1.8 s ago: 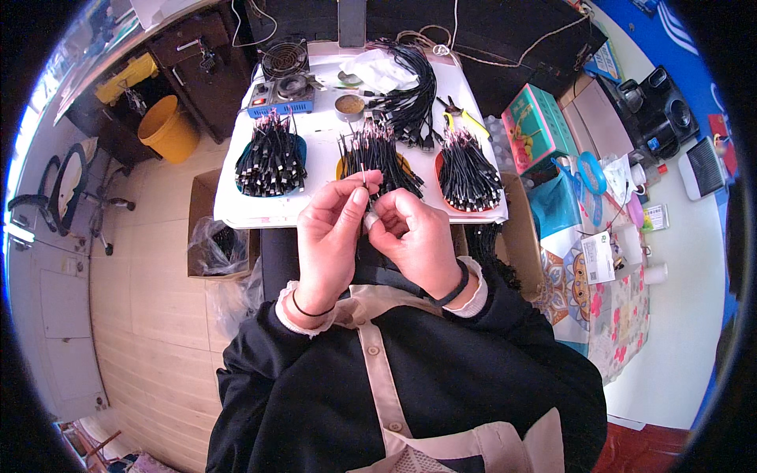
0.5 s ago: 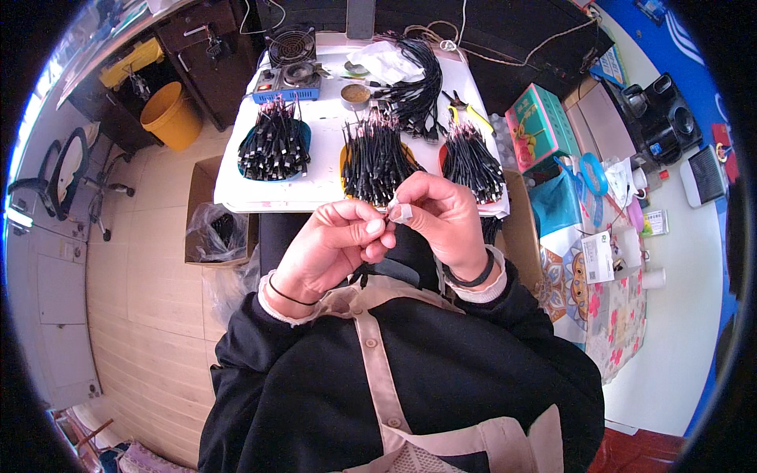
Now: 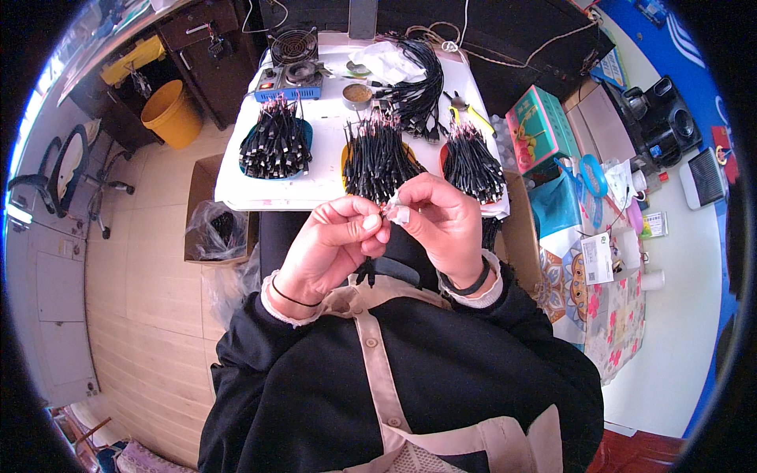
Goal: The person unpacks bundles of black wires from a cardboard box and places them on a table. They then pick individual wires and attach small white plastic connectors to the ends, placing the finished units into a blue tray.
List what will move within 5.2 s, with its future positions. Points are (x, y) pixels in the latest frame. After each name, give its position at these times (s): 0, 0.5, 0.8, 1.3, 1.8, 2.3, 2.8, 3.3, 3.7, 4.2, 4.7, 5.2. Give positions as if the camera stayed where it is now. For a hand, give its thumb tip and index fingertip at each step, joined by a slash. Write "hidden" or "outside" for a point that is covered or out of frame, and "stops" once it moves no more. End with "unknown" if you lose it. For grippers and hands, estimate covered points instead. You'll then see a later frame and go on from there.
small bunch of short black cables: (376, 234) (376, 238) (384, 229) (384, 218) (388, 210) (388, 211) (375, 194) (377, 202) (380, 210) (363, 210) (307, 161) (271, 179)
short black cable: hidden hidden hidden hidden (482, 151) (437, 172) (392, 195) hidden hidden hidden hidden hidden
long black USB cable: hidden hidden hidden hidden hidden hidden hidden hidden hidden (439, 91) (446, 36) (311, 240)
left hand: (369, 215)/(378, 212) (368, 221)/(380, 220) (377, 222)/(382, 216) (385, 218)/(391, 214) (389, 210)/(396, 213) (383, 187)/(393, 180) (372, 193)/(378, 181) (375, 200)/(386, 193) (379, 211)/(387, 217) (363, 208)/(372, 214) (300, 158)/(315, 162) (254, 147)/(271, 149)
right hand: (394, 215)/(395, 205) (391, 217)/(388, 207) (397, 207)/(390, 202) (432, 186)/(423, 176) (488, 149)/(492, 151) (439, 189)/(445, 188) (397, 197)/(401, 182) (394, 179)/(383, 178) (432, 112)/(428, 116) (440, 82)/(451, 81) outside (328, 270)/(333, 261)

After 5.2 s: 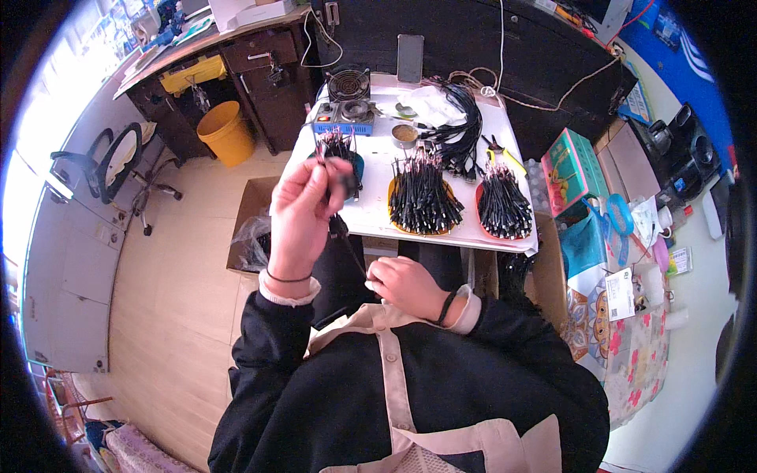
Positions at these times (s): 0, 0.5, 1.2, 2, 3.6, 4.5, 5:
small bunch of short black cables: (330, 195) (390, 267) (388, 242) (395, 246) (359, 208) (375, 218) (355, 218)
long black USB cable: (355, 258) (398, 227) (393, 227) (399, 235) hidden hidden hidden
left hand: (318, 167)/(333, 171) (389, 264)/(397, 272) (387, 229)/(399, 228) (391, 239)/(405, 245) (357, 211)/(369, 213) (374, 217)/(382, 221) (355, 218)/(362, 222)
right hand: (367, 286)/(372, 279) (414, 197)/(406, 192) (405, 224)/(402, 218) (414, 225)/(402, 223) (678, 294)/(675, 295) (500, 141)/(500, 148) (480, 121)/(485, 127)

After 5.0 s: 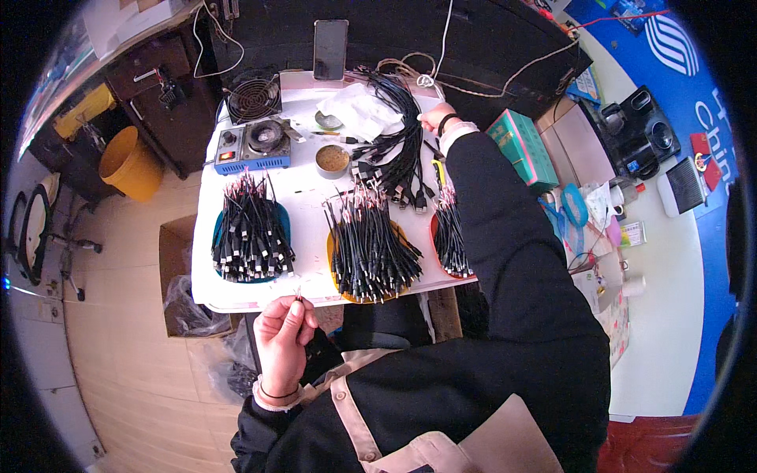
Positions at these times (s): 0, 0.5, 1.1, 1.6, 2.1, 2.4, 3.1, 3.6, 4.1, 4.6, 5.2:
small bunch of short black cables: (298, 303) (281, 329) (298, 366) (352, 365) (357, 356) (360, 352) (363, 346) (359, 345) (374, 356) stops
long black USB cable: (418, 128) (474, 126) (318, 355) (359, 332) (362, 340) (366, 340) hidden hidden hidden hidden hidden
left hand: (298, 303)/(308, 307) (275, 325)/(292, 327) (276, 351)/(297, 350) (345, 347)/(357, 342) (352, 345)/(367, 339) (356, 347)/(369, 338) (357, 347)/(373, 338) (352, 348)/(364, 339) (369, 357)/(385, 355) stops
right hand: (416, 116)/(422, 122) (505, 62)/(497, 75) (343, 362)/(345, 354) (371, 312)/(363, 301) (377, 330)/(368, 324) (388, 332)/(375, 320) (384, 323)/(365, 325) (380, 335)/(369, 329) (388, 340)/(368, 327) (385, 345)/(373, 340) (390, 343)/(381, 342)

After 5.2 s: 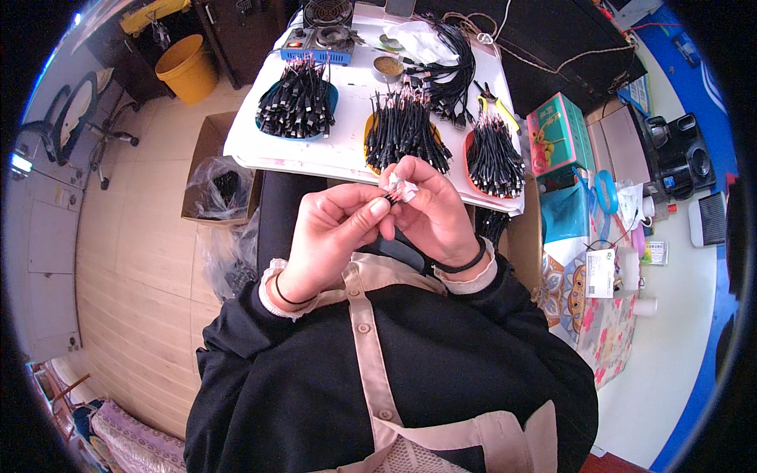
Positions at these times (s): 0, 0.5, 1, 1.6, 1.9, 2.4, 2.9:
small bunch of short black cables: (389, 199) (382, 195) (373, 213) (389, 215) (387, 220) (395, 232) (391, 225)
left hand: (383, 204)/(397, 201) (376, 199)/(387, 200) (368, 214)/(377, 224) (374, 230)/(385, 216) (381, 227)/(384, 229) (387, 235)/(392, 244) (374, 239)/(388, 216)
right hand: (406, 186)/(397, 188) (404, 173)/(401, 175) (441, 171)/(441, 165) (404, 210)/(402, 212) (409, 224)/(411, 207) (413, 232)/(414, 219) (402, 224)/(401, 226)

